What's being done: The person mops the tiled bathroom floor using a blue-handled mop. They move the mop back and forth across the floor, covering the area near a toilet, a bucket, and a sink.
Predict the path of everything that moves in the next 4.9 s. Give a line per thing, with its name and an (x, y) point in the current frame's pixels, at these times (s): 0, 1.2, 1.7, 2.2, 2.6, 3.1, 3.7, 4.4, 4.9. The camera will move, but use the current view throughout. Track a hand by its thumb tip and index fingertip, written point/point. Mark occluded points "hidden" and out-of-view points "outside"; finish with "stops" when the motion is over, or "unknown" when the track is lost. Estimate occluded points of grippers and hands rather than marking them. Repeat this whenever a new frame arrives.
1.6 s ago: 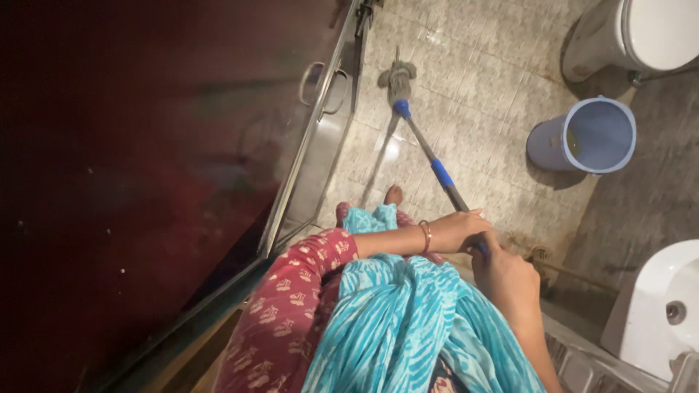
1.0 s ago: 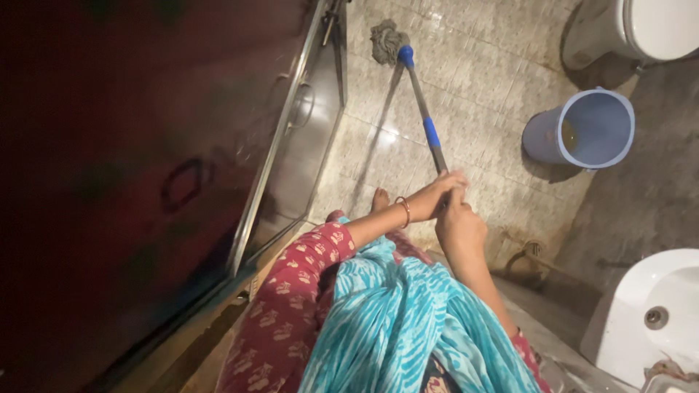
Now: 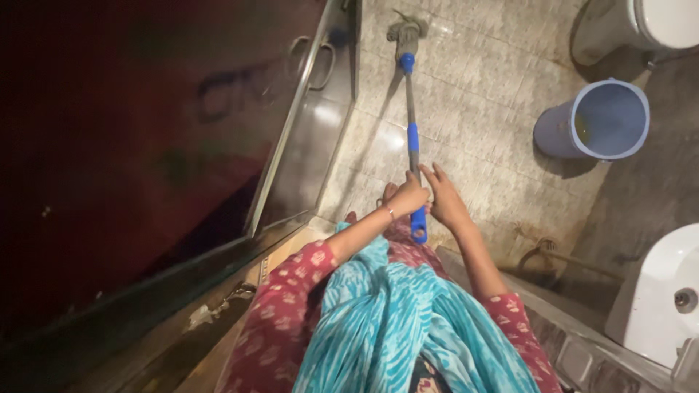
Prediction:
blue-handled string mop: (412, 124) (452, 141) (424, 143) (433, 138) (458, 129) (462, 138) (461, 156) (491, 114) (495, 115)
left hand: (426, 189)/(416, 178) (466, 244)/(457, 234) (446, 256)/(436, 252) (447, 242)/(436, 239) (451, 231)/(449, 225) (443, 235)/(449, 226) (465, 259)/(453, 245) (471, 198)/(466, 196) (474, 202)/(474, 199)
right hand: (427, 201)/(422, 164) (442, 177)/(444, 167) (416, 192)/(421, 178) (419, 198)/(421, 193) (436, 193)/(436, 184) (440, 199)/(440, 191) (441, 210)/(440, 202) (455, 170)/(457, 162) (460, 173)/(461, 165)

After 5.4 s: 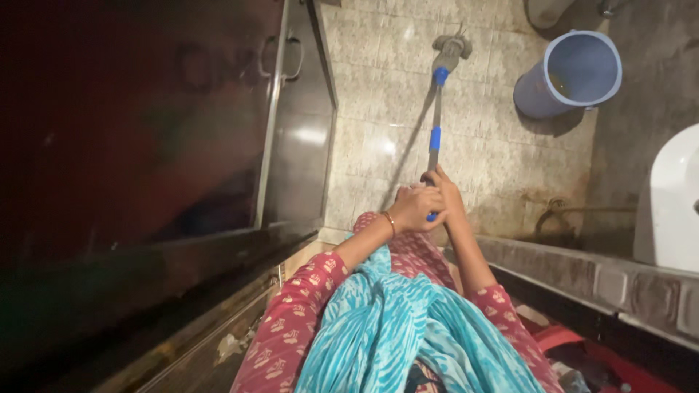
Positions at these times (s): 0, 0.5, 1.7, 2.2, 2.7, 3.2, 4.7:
blue-handled string mop: (436, 128) (435, 148) (432, 134) (426, 151) (436, 112) (431, 125) (439, 112)
left hand: (446, 214)/(441, 213) (450, 236)/(439, 238) (450, 227)/(450, 222) (435, 241)/(454, 235) (431, 197)/(450, 186) (432, 210)/(443, 194) (433, 157)/(437, 159)
right hand: (425, 187)/(424, 179) (419, 202)/(424, 200) (421, 204)/(425, 189) (421, 229)/(428, 203) (423, 185)/(423, 170) (420, 201)/(429, 175) (421, 181)/(430, 160)

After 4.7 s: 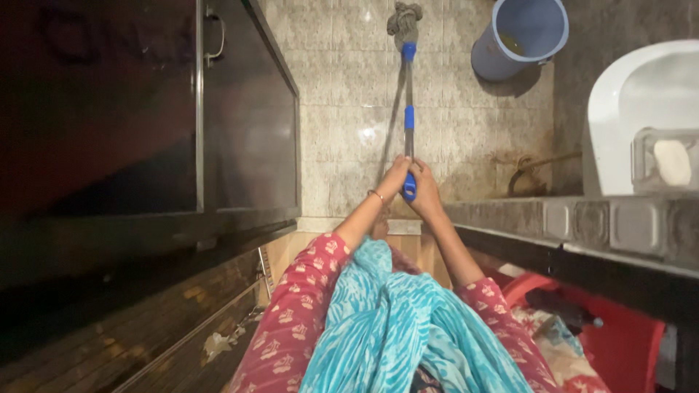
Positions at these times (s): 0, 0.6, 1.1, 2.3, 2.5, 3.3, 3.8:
blue-handled string mop: (410, 107) (412, 143) (408, 136) (422, 168) (421, 160) (401, 109) (415, 169)
left hand: (410, 154)/(414, 155) (434, 190)/(440, 202) (419, 198)/(418, 187) (463, 251)/(488, 231) (463, 241)/(475, 230) (419, 186)/(426, 181) (453, 257)/(467, 244)
right hand: (400, 184)/(407, 161) (433, 232)/(442, 210) (412, 220)/(416, 206) (465, 253)/(463, 238) (460, 240)/(459, 237) (416, 192)/(417, 190) (454, 267)/(458, 261)

